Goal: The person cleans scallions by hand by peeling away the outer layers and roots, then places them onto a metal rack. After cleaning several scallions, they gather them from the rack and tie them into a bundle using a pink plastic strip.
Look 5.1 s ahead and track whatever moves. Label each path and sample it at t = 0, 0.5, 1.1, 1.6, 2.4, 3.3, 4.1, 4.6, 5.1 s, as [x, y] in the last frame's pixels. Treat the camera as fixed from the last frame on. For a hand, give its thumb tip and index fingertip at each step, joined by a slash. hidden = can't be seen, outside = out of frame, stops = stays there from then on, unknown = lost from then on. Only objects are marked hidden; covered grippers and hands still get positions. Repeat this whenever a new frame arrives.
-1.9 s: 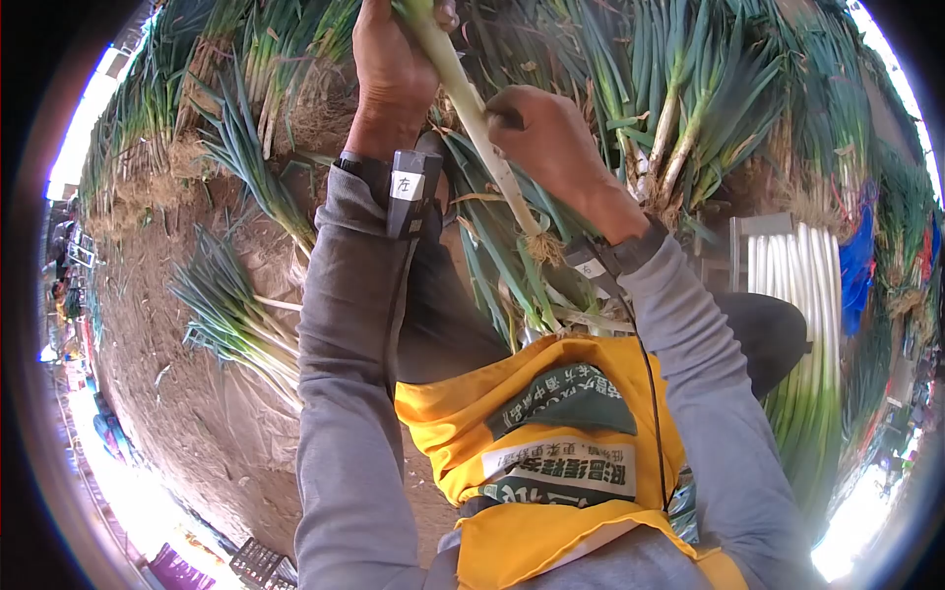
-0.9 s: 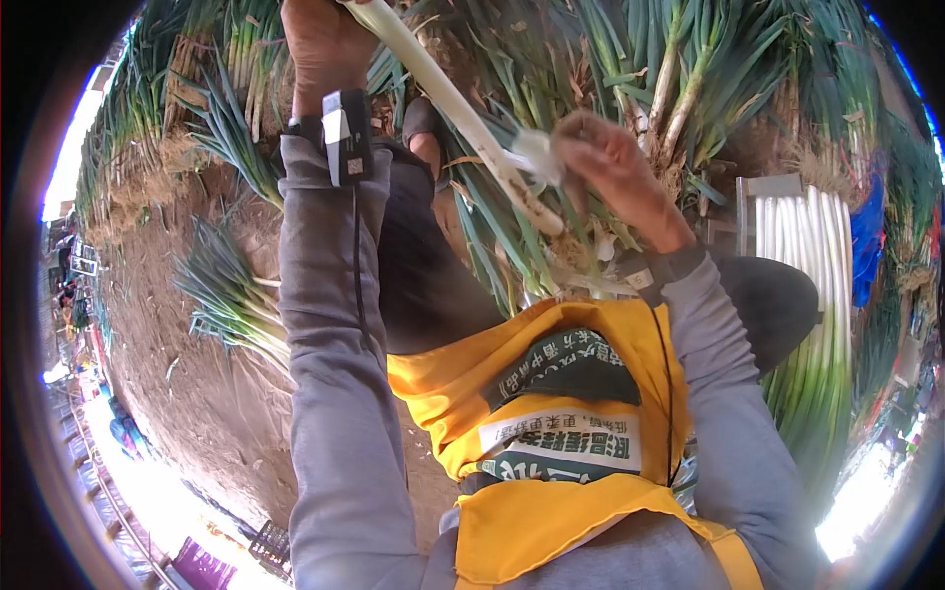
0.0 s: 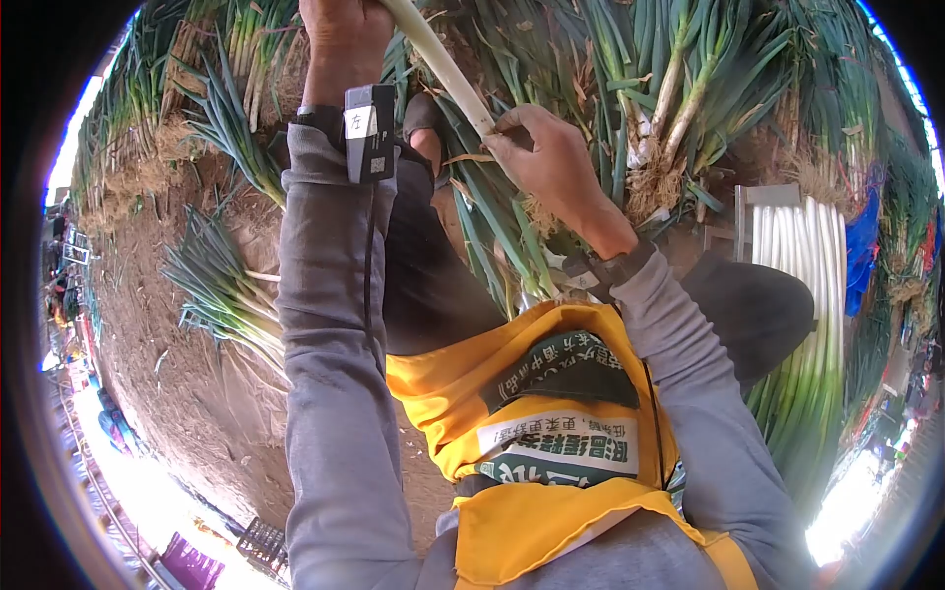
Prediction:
long scallion with white stalk and green leaves: [406, 18] [407, 17] [416, 20] [368, 28] [361, 18] outside [427, 23] [409, 12] [386, 21]
right hand: [494, 138]/[505, 126] [503, 127]/[508, 114] [497, 144]/[503, 132] [574, 186]/[577, 185] [570, 181]/[573, 156] [553, 154]/[555, 127] [510, 147]/[515, 141] [551, 154]/[556, 148] [568, 171]/[562, 160]

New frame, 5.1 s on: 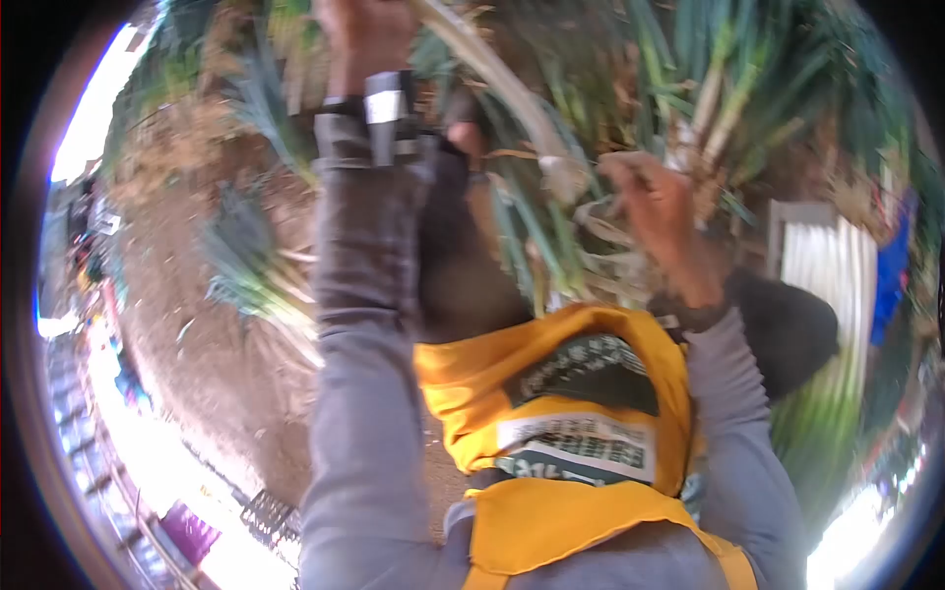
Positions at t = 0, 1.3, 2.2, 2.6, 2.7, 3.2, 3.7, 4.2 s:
long scallion with white stalk and green leaves: [431, 13] [364, 7] [347, 14] outside outside outside outside outside
left hand: outside outside [288, 3]/outside outside outside outside outside outside
right hand: [608, 174]/[603, 163] [610, 153]/[616, 131] [637, 186]/[637, 176] [593, 122]/[599, 99] [571, 113]/[578, 89] outside [497, 10]/outside [596, 47]/[583, 48]

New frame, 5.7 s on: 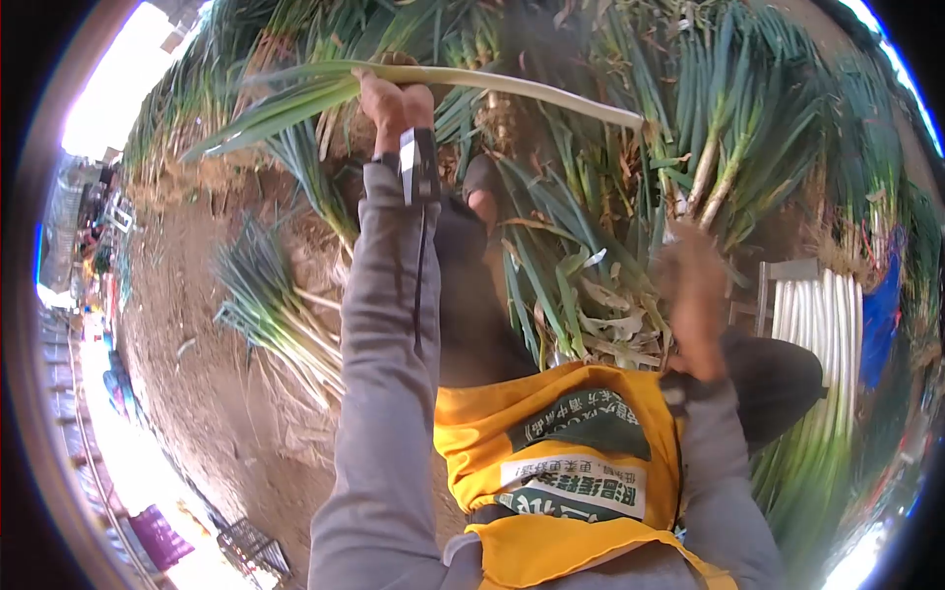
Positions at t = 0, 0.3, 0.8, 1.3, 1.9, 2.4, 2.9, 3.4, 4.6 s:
long scallion with white stalk and green leaves: [413, 74] [499, 54] [684, 90] [838, 308] [862, 415] hidden hidden hidden hidden
long scallion with white stalk and green leaves: hidden hidden hidden hidden hidden hidden hidden [679, 162] [598, 169]
left hand: [358, 62]/[378, 56] [430, 36]/[456, 26] [647, 79]/[661, 85] [709, 156]/[706, 161] [701, 199]/[700, 204] [716, 220]/[706, 224] [680, 173]/[697, 162] [593, 67]/[607, 73] [580, 83]/[587, 92]
right hand: [658, 253]/[648, 239] [579, 212]/[579, 195] [722, 91]/[708, 83] unknown

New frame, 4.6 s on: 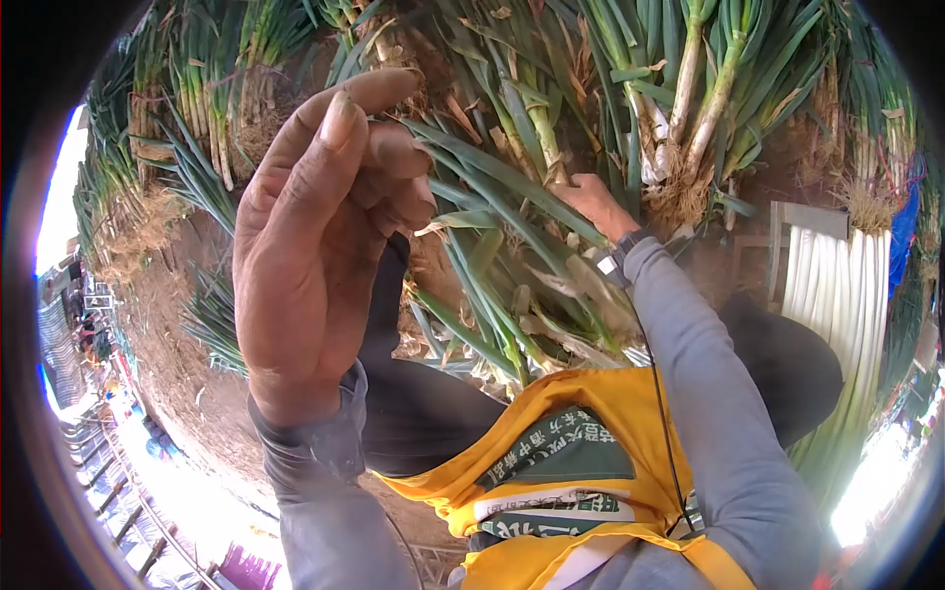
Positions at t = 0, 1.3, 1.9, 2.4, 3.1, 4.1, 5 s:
long scallion with white stalk and green leaves: [534, 106] [401, 96] [408, 94] [314, 101] [386, 55] [242, 63] [252, 58]
left hand: [325, 110]/[391, 81] [351, 32]/[390, 35] [251, 32]/outside [175, 76]/[198, 33] [197, 86]/[293, 3] [166, 69]/[176, 53] [203, 46]/[217, 37]
right hand: [552, 186]/[558, 196] [524, 309]/[542, 276] [495, 201]/[469, 158] [544, 297]/[557, 262] [394, 215]/[389, 95] [555, 262]/[559, 241] [534, 300]/[537, 252]

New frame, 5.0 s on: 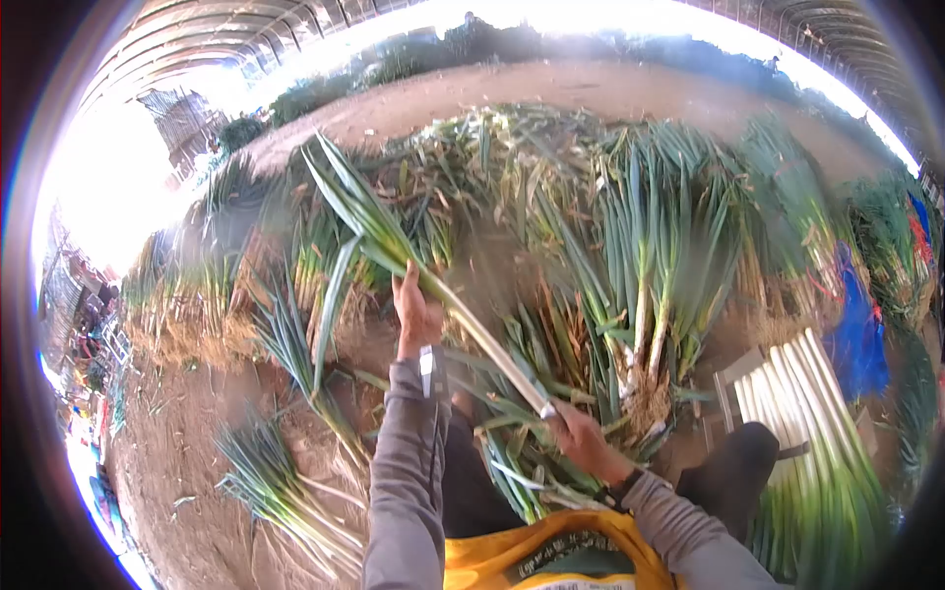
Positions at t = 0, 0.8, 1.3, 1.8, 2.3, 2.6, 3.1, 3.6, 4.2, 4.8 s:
long scallion with white stalk and green leaves: [428, 283] [393, 285] [428, 274] [458, 278] [513, 303] [515, 314] [439, 291] [488, 294] [505, 301] [467, 294]
left hand: [406, 261]/[408, 260] [364, 272]/[371, 268] [404, 256]/[387, 239] [439, 253]/[455, 248] [499, 267]/[516, 263] [505, 271]/[508, 261] [433, 258]/[428, 247] [466, 262]/[474, 253] [493, 270]/[504, 258] [448, 245]/[446, 236]
right hand: [548, 420]/[549, 401] [608, 421]/[603, 414] [523, 439]/[526, 412] [540, 413]/[541, 407] [511, 299]/[517, 282] [506, 306]/[512, 294] [572, 409]/[576, 396] [520, 326]/[522, 308] [515, 315]/[514, 299] [543, 397]/[545, 396]

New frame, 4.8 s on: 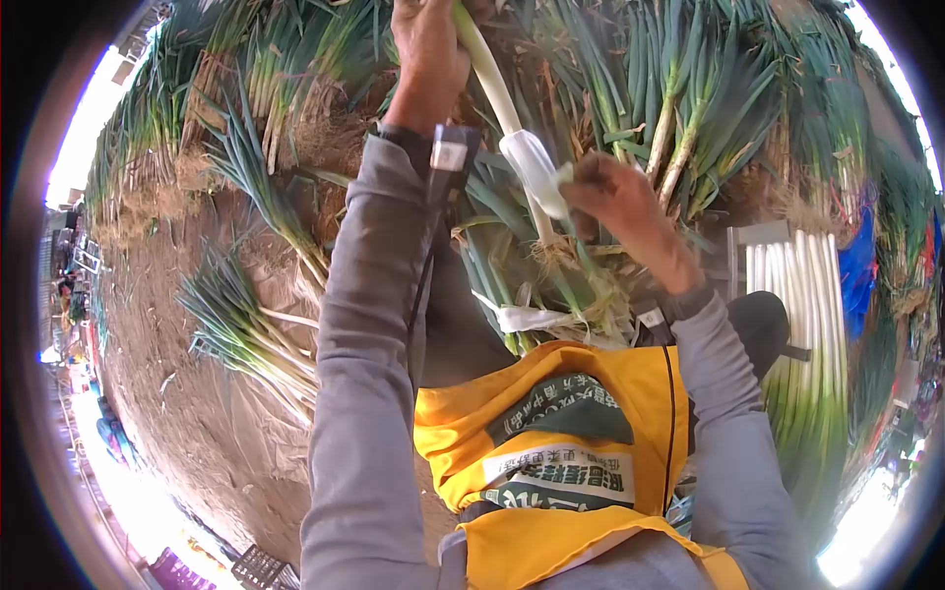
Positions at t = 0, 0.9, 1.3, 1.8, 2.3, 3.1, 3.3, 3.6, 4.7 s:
long scallion with white stalk and green leaves: [471, 37] [386, 60] [396, 72] [434, 25] [673, 58] [771, 180] [733, 160] [730, 146] [889, 409]
left hand: outside [350, 35]/[352, 38] [335, 49]/[361, 48] [370, 18]/[397, 7] [626, 38]/[661, 47] [715, 213]/[718, 174] [688, 187]/[685, 150] [691, 174]/[688, 135] [825, 261]/[826, 249]
right hand: [567, 191]/[567, 192] [586, 206]/[577, 195] [619, 274]/[611, 303] [616, 253]/[621, 212] [708, 60]/[685, 56] [831, 205]/[813, 187] [749, 154]/[741, 154] [749, 139]/[744, 136] [888, 413]/[896, 412]

